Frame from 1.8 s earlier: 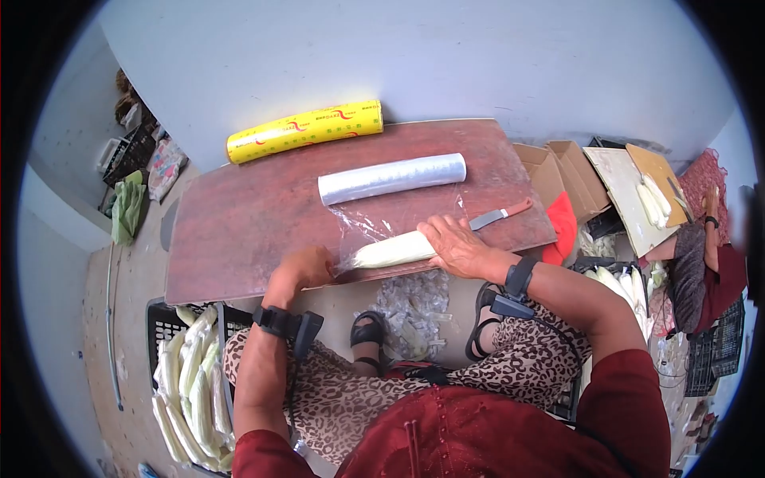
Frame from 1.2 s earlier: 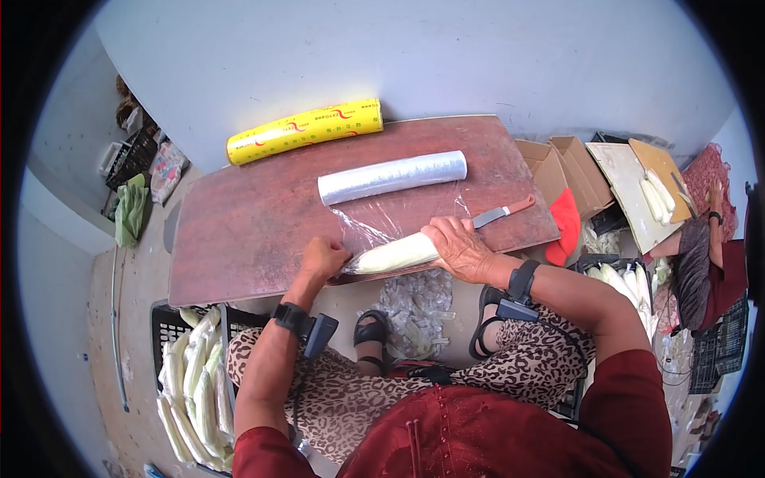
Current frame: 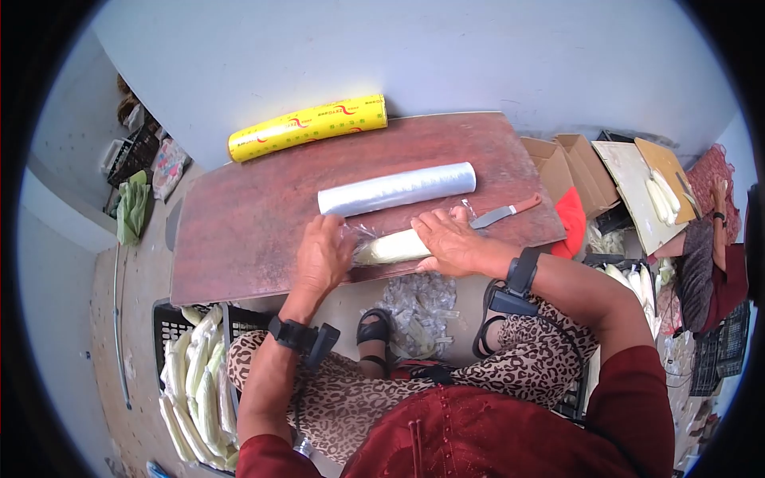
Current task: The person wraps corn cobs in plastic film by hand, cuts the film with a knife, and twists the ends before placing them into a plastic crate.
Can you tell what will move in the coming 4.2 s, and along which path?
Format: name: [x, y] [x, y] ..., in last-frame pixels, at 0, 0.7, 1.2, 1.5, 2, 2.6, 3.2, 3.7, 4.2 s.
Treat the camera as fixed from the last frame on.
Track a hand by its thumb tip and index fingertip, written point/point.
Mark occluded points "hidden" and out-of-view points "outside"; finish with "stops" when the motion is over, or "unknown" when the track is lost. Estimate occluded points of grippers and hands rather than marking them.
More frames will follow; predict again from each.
clear plastic film roll: [397, 189] [393, 192] [402, 175] [403, 172] [405, 184] stops
left hand: [351, 238]/[341, 223] [397, 265]/[393, 231] [393, 268]/[390, 235] [393, 267]/[391, 237] [391, 266]/[389, 237] [344, 242]/[338, 246] [335, 253]/[336, 258] [342, 235]/[330, 221] [373, 262]/[358, 249]
right hand: [423, 262]/[417, 225] [408, 213]/[393, 176] [411, 182]/[410, 159] [413, 175]/[413, 150] [409, 270]/[394, 225] [412, 265]/[399, 232] [408, 261]/[402, 232] [412, 260]/[401, 230] [424, 262]/[416, 229]

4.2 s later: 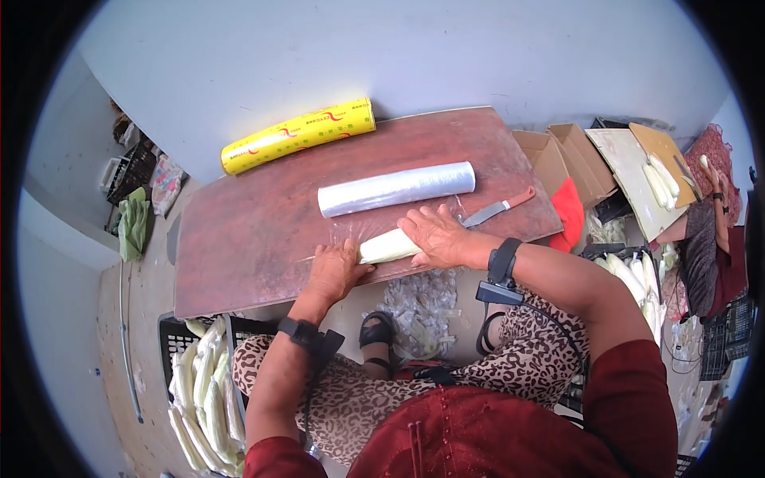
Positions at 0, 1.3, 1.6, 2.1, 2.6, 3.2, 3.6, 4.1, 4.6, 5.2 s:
pale husked corn cob: [396, 244] [407, 229] [407, 230] [405, 220] [401, 224] [398, 223] [397, 227] [394, 230] stops
knife with reddish handle: [501, 207] [501, 207] [501, 207] [501, 207] [501, 207] [501, 207] [499, 209] [518, 208] [463, 173] [391, 198]
left hand: [367, 266]/[352, 254] [404, 242]/[392, 222] [402, 236]/[386, 226] [410, 244]/[397, 207] [381, 257]/[363, 233] [411, 242]/[409, 203] [412, 245]/[411, 208] [404, 246]/[404, 213] [403, 248]/[401, 212] [393, 252]/[384, 217]
right hand: [418, 263]/[408, 230] [433, 245]/[426, 213] [434, 241]/[425, 214] [431, 237]/[426, 207] [435, 236]/[423, 209] [456, 218]/[450, 195] [507, 221]/[507, 199] [526, 213]/[530, 200] [473, 195]/[470, 182] [404, 202]/[397, 197]

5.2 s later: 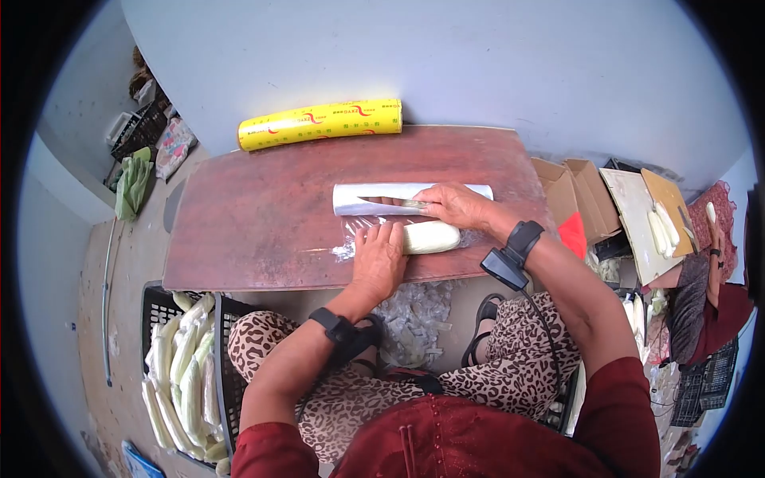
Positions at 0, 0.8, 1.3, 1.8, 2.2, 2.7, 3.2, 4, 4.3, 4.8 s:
knife with reddish handle: [410, 204] [389, 219] [390, 220] [435, 215] [430, 210] [417, 212] [416, 210] [422, 218] [432, 217] [441, 223]
left hand: [403, 258]/[402, 222] [367, 267]/[366, 236] [367, 270]/[366, 236] [366, 265]/[366, 238] [362, 270]/[366, 240] [341, 234]/[339, 231] [399, 261]/[396, 226] [398, 267]/[390, 236] stops
right hand: [424, 211]/[417, 205] [402, 223]/[404, 219] [405, 217]/[405, 220] [443, 211]/[441, 212] [426, 213]/[429, 206] [419, 217]/[422, 212] [416, 218]/[419, 214] [416, 225]/[419, 222] stops

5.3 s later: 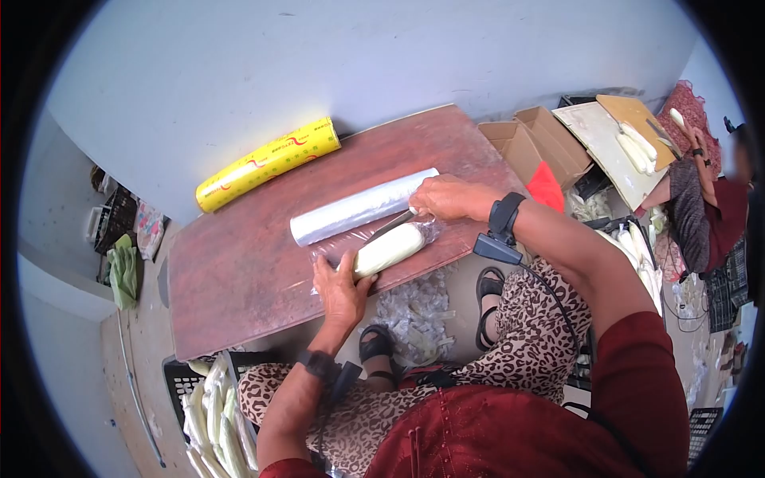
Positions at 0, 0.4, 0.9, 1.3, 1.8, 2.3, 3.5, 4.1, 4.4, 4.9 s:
pale husked corn cob: [379, 253] [381, 254] [377, 253] [378, 250] [384, 270] [379, 263] [402, 337] [383, 291] [385, 283] [393, 285]
knife with reddish handle: [409, 214] [483, 199] [474, 190] [387, 207] [376, 198] [371, 217] [372, 189] [453, 185] stops
left hand: [370, 278]/[352, 250] [371, 279]/[353, 252] [394, 270]/[371, 232] [397, 265]/[380, 235] [404, 287]/[392, 250] [405, 283]/[392, 242] [420, 327]/[418, 328] [373, 270]/[402, 271] [369, 259]/[400, 264] [392, 276]/[407, 265]
right hand: [422, 213]/[425, 208] [495, 199]/[495, 196] [489, 193]/[488, 194] [401, 206]/[401, 206] [387, 200]/[390, 196] [382, 213]/[384, 208] [382, 188]/[381, 183] [456, 192]/[463, 193] [421, 181]/[416, 193] [411, 164]/[410, 169]

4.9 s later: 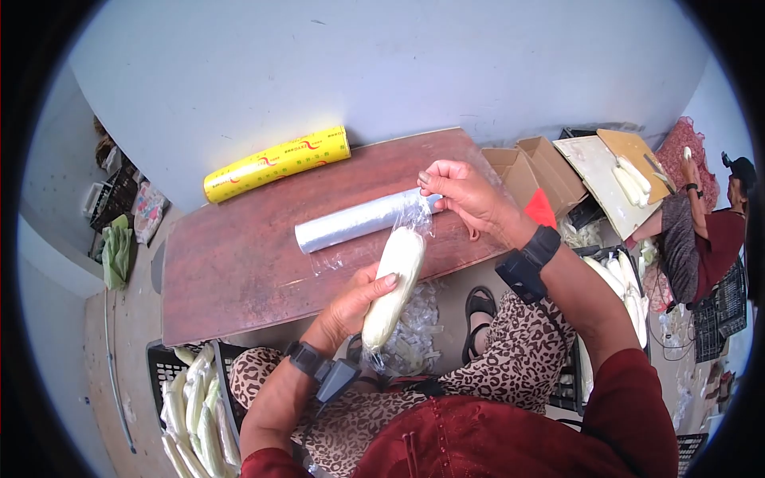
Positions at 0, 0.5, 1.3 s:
left hand: [395, 277]/[408, 270] [410, 287]/[413, 271] [425, 288]/[419, 272]
right hand: [421, 176]/[420, 181] [418, 219]/[421, 219] [439, 222]/[448, 220]

